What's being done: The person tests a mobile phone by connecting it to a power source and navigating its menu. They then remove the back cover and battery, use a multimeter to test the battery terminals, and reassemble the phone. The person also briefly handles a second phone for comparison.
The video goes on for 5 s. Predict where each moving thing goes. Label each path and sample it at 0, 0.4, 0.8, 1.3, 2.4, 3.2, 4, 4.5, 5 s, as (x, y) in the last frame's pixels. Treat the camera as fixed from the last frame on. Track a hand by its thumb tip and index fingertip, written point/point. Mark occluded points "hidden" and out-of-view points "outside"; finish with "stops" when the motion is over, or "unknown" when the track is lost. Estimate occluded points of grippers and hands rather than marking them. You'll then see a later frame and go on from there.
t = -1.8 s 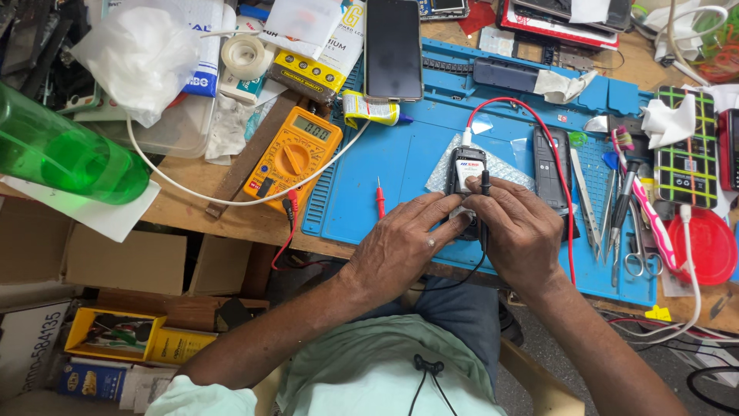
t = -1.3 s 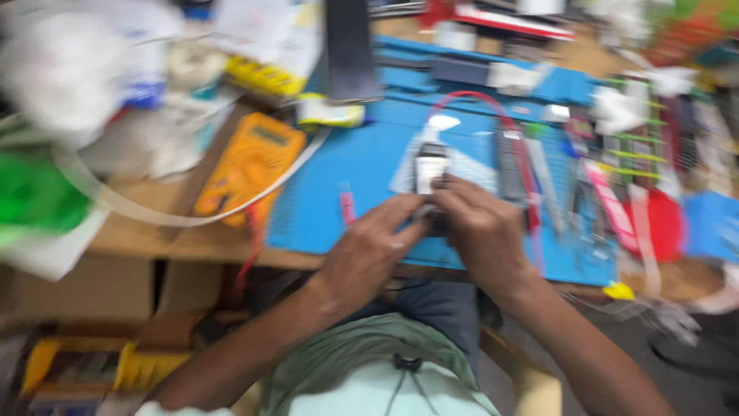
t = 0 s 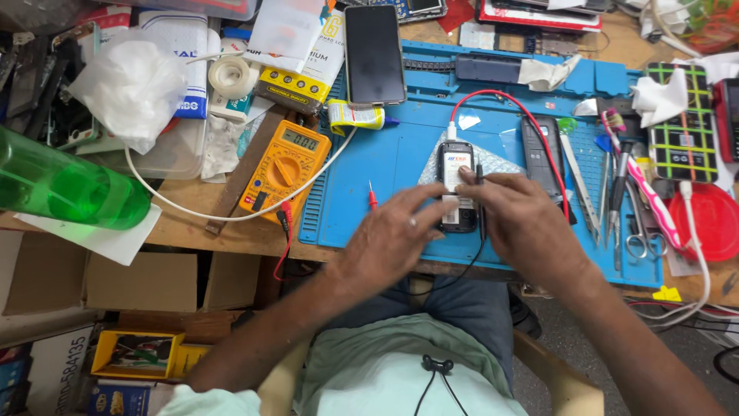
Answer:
black keypad phone: (457, 185) (454, 171) (480, 35) (572, 58) (545, 214) (595, 216) stops
red charging cable: (537, 127) (537, 127) (562, 158) (538, 262) (499, 306) (524, 320) (522, 312) (526, 316) (523, 311)
dark gray phone back cover: (543, 155) (543, 155) (551, 150) (587, 156) stops
left hand: (435, 235)/(454, 197) (453, 219)/(472, 168) outside/(477, 7) (558, 58)/(569, 36) (537, 226)/(539, 210) (589, 226)/(587, 211) (585, 221)/(583, 204) (589, 223)/(593, 203) (585, 217)/(583, 207)
right hand: (486, 219)/(466, 186) (489, 272)/(483, 246) (539, 163)/(557, 122) (556, 97)/(558, 71) (558, 234)/(555, 212) (607, 236)/(610, 198) (615, 232)/(604, 192) (626, 231)/(598, 212) (620, 228)/(599, 215)

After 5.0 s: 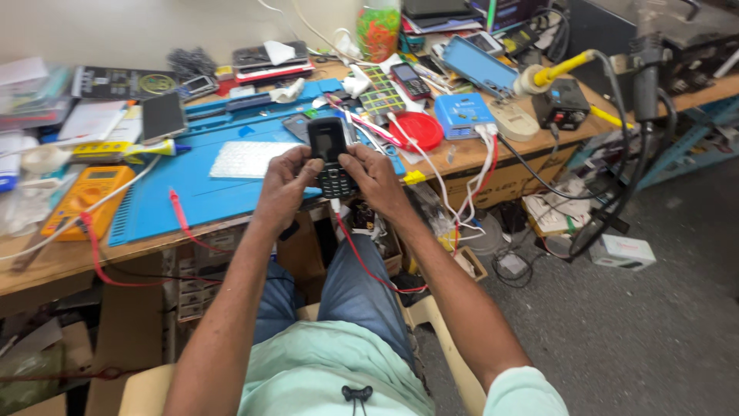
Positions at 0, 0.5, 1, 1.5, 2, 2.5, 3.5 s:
red and black keypad phone: (410, 81) (410, 81) (410, 81) (410, 81) (405, 77) (471, 26) (408, 99)
right hand: (343, 158)/(341, 163) (344, 154)/(340, 161) (346, 153)/(342, 158) (368, 115)/(361, 126) (417, 90)/(420, 85) (470, 42)/(463, 46) (393, 129)/(407, 88)

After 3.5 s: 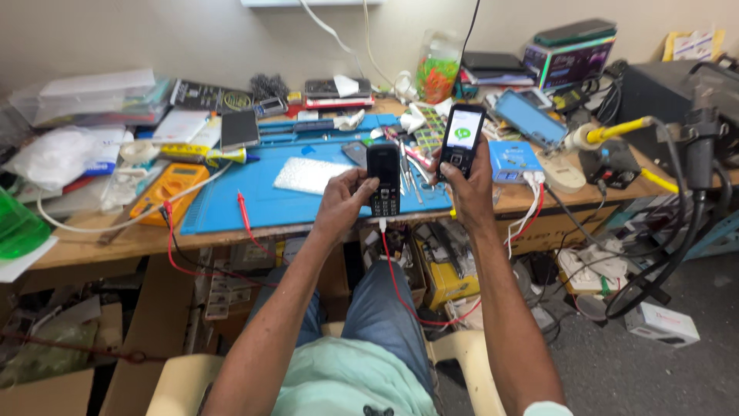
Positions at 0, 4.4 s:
black keypad phone: (383, 179) (381, 235)
red charging cable: (406, 307) (380, 280)
left hand: (376, 182)/(378, 182) (376, 228)/(379, 230)

